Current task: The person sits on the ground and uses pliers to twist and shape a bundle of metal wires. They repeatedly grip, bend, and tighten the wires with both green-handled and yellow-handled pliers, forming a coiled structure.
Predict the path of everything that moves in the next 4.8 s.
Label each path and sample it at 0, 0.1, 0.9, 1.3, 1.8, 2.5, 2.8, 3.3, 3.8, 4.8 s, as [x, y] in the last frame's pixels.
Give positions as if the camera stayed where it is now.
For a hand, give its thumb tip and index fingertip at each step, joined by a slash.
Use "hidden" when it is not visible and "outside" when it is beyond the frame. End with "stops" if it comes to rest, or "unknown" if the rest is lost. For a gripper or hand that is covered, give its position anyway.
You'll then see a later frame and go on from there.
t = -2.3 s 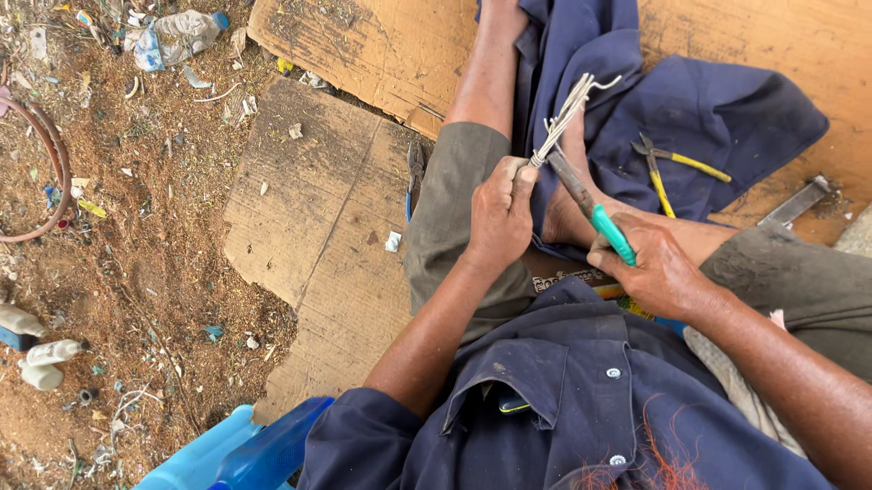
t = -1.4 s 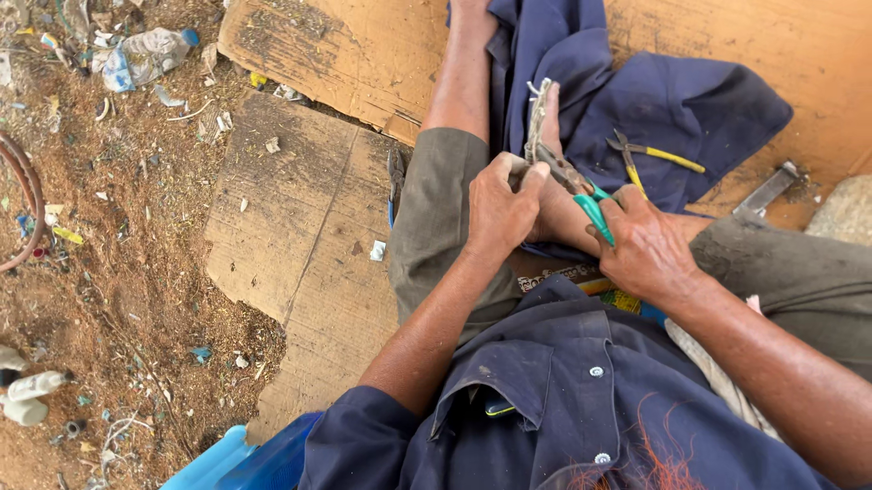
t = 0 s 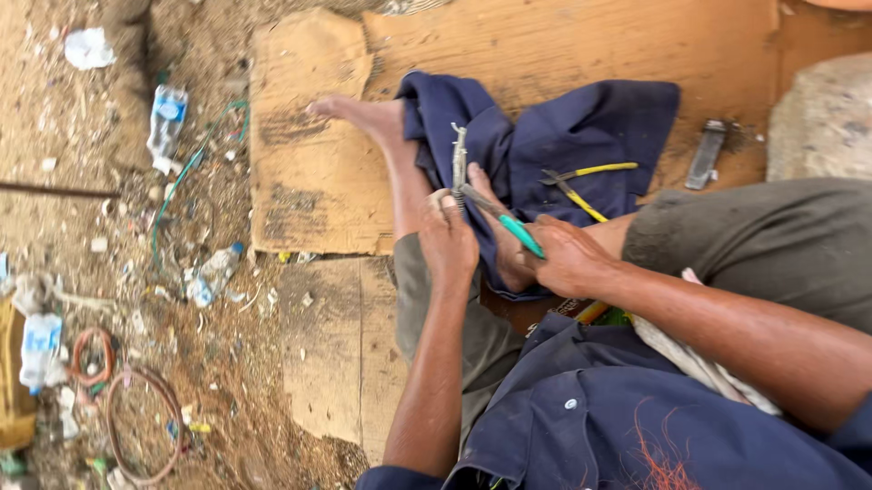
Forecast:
bundle of metal wires: [459, 177] [456, 179] [442, 185] [445, 190] [434, 194] [432, 197] [441, 194] [454, 272] [473, 296] [455, 293]
green-handled pliers: [504, 219] [500, 224] [482, 240] [483, 241] [473, 251] [473, 241] [475, 241] [460, 270] [455, 280] [459, 266]
left hand: [447, 201]/[452, 199] [447, 203]/[453, 204] [437, 215]/[446, 216] [440, 218]/[441, 218] [427, 215]/[443, 230] [437, 231]/[430, 229] [439, 223]/[446, 230] [431, 287]/[450, 308] [456, 307]/[455, 326] [443, 304]/[454, 323]
right hand: [521, 258]/[529, 250] [521, 261]/[531, 254] [512, 273]/[526, 265] [516, 273]/[519, 258] [515, 271]/[528, 262] [519, 266]/[533, 257] [521, 268]/[532, 259] [526, 278]/[518, 259] [578, 244]/[545, 234] [572, 255]/[563, 227]

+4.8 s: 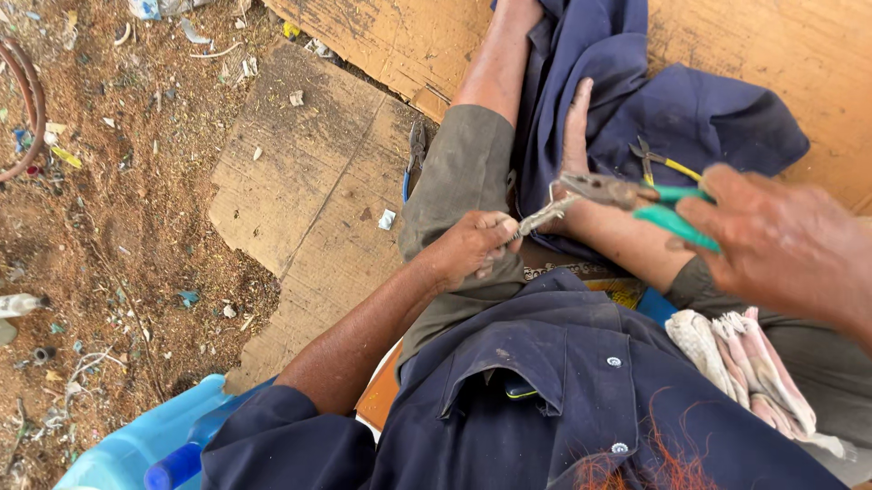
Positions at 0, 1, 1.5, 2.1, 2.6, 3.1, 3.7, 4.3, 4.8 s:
bundle of metal wires: [533, 220] [564, 179] [574, 182] [567, 200] [580, 193] stops
green-handled pliers: [643, 203] hidden hidden [744, 135] [720, 145] stops
yellow-handled pliers: [655, 163] [655, 163] [655, 163] [655, 163] [668, 176] [696, 180] [684, 193] [628, 232] [629, 231]
left hand: [514, 223]/[511, 248] [544, 212]/[557, 213] [561, 210]/[579, 214] [552, 225]/[571, 228] [562, 222]/[584, 225] [560, 224]/[576, 225] [561, 231]/[570, 221] stops
right hand: [692, 253]/[696, 222] [507, 201]/[554, 99] [569, 140]/[604, 96] [709, 184]/[738, 155] [657, 210]/[681, 189] [697, 192]/[689, 174] [666, 220]/[678, 204] [628, 262]/[630, 236] [632, 263]/[639, 232]

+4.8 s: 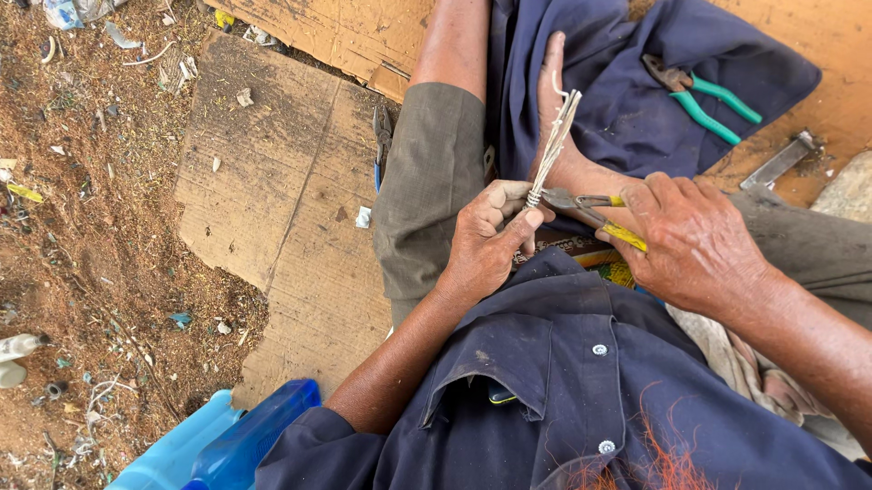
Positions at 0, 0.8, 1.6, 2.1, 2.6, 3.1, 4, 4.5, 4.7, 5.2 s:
bundle of metal wires: [544, 169] [552, 176] [542, 158] [544, 175] [558, 167] [572, 168] [555, 159] [504, 138] [492, 132] [491, 135]
green-handled pliers: [696, 95] [696, 95] [696, 95] [696, 95] [684, 96] [686, 97] [681, 90] [586, 176] [581, 196] [574, 207]
yellow-handled pliers: [595, 214] [604, 219] [595, 206] [646, 150] [629, 151] stops
left hand: [537, 213]/[542, 195] [546, 218]/[544, 195] [529, 194]/[540, 180] [525, 191]/[548, 192] [536, 197]/[558, 190] [550, 205]/[570, 193] [539, 206]/[556, 174] [503, 194]/[507, 150] [495, 191]/[492, 145] [497, 192]/[492, 146]
right hand: [610, 237]/[614, 202] [616, 244]/[637, 219] [606, 227]/[628, 202] [644, 177]/[669, 146] [657, 118]/[681, 112] [674, 136]/[691, 104] [666, 95]/[673, 101] [594, 222]/[586, 180] [582, 241]/[571, 196] [578, 247]/[567, 205]

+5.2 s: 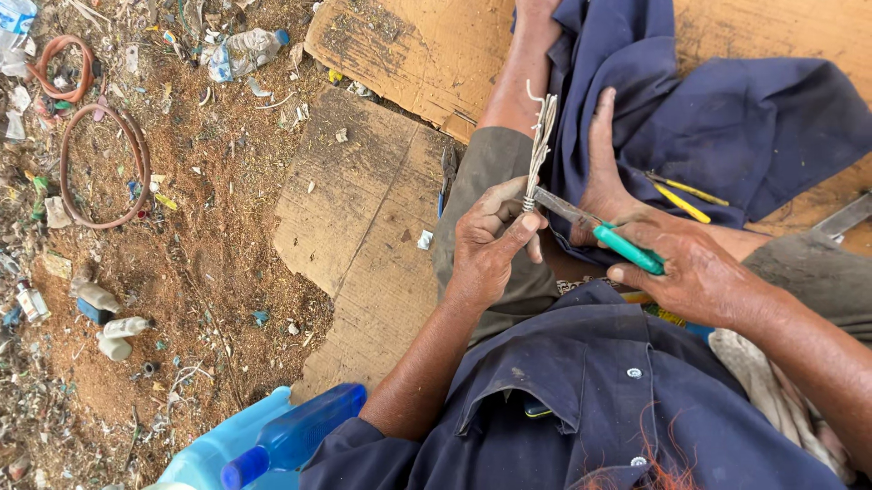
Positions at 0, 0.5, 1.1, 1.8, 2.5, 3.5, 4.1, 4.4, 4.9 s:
bundle of metal wires: [534, 169] [542, 169] [544, 172] [545, 172] [525, 201] [498, 206] [516, 209] [518, 214] [522, 215]
green-handled pliers: [599, 231] [598, 233] [594, 233] [593, 246] [582, 246] [596, 242] [582, 245] [581, 247] [584, 255]
left hand: [536, 217]/[535, 179] [535, 216]/[536, 180] [536, 214]/[536, 182] [569, 169]/[544, 145] [512, 115]/[530, 155] [443, 93]/[488, 135] [479, 106]/[514, 142] [487, 114]/[520, 157] [489, 115]/[520, 155]
right hand: [613, 276]/[605, 236] [605, 277]/[598, 241] [603, 273]/[614, 244] [607, 276]/[617, 256] [598, 282]/[611, 264] [611, 284]/[606, 249] [602, 293]/[600, 253] [601, 295]/[598, 257] [602, 294]/[611, 273]

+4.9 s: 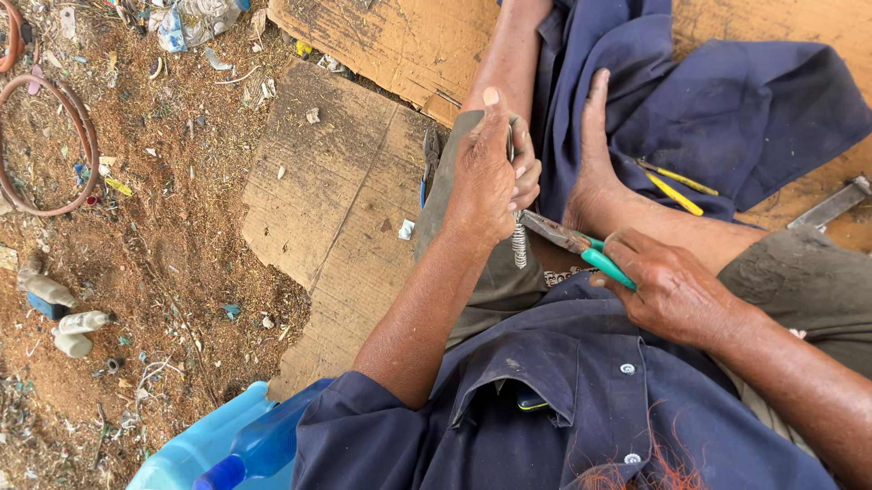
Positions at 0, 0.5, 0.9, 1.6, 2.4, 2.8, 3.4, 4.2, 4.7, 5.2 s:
bundle of metal wires: [516, 204] [517, 202] [517, 198] [523, 190] [534, 223] [523, 246] [526, 210] [525, 214] [523, 210] [563, 212]
green-handled pliers: [582, 246] [581, 251] [577, 249] [590, 261] [610, 250] [601, 262] [598, 235] [598, 240] [596, 246] [647, 247]
left hand: [484, 97]/[515, 140] [478, 91]/[505, 135] [469, 100]/[500, 137] [469, 90]/[487, 133] [511, 236]/[528, 211] [518, 247]/[503, 244] [512, 218]/[525, 241] [521, 220]/[535, 236] [528, 213]/[524, 222] [545, 237]/[545, 232]
right hand: [596, 285]/[605, 264] [589, 289]/[598, 278] [588, 285]/[596, 277] [613, 287]/[616, 307] [617, 284]/[628, 293] [623, 300]/[638, 300] [608, 280]/[589, 254] [610, 283]/[606, 271] [601, 292]/[619, 292] [681, 310]/[692, 278]

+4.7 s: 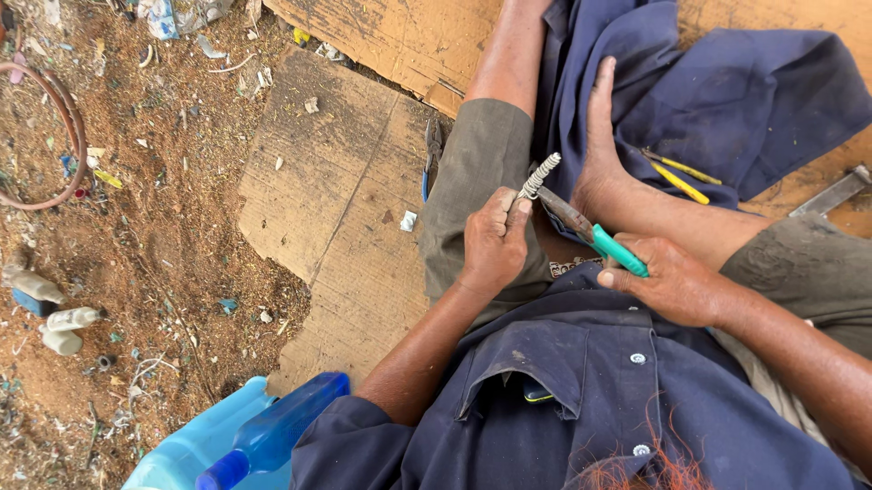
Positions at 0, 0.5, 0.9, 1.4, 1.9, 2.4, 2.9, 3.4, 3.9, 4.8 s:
bundle of metal wires: [523, 199] [562, 202] [572, 260] [546, 197] [564, 220] [557, 217] [578, 202] [611, 196] [614, 192] [591, 162]
green-handled pliers: [594, 235] [644, 235] [669, 240] [647, 257] [663, 195] [716, 217] outside outside [719, 104] [748, 108]
left hand: [528, 202]/[524, 211] [544, 226]/[544, 222] [561, 266]/[553, 260] [544, 209]/[535, 209] [560, 228]/[545, 227] [539, 230]/[539, 219] [575, 215]/[581, 224] [607, 197]/[620, 204] [606, 199]/[625, 199] [585, 173]/[606, 167]
right hand: [600, 280]/[616, 280] [679, 295]/[688, 265] [731, 267]/[711, 229] [661, 305]/[685, 299] [699, 236]/[684, 216] [722, 263]/[729, 249] outside outside [718, 146]/[745, 139] [595, 224]/[597, 215]

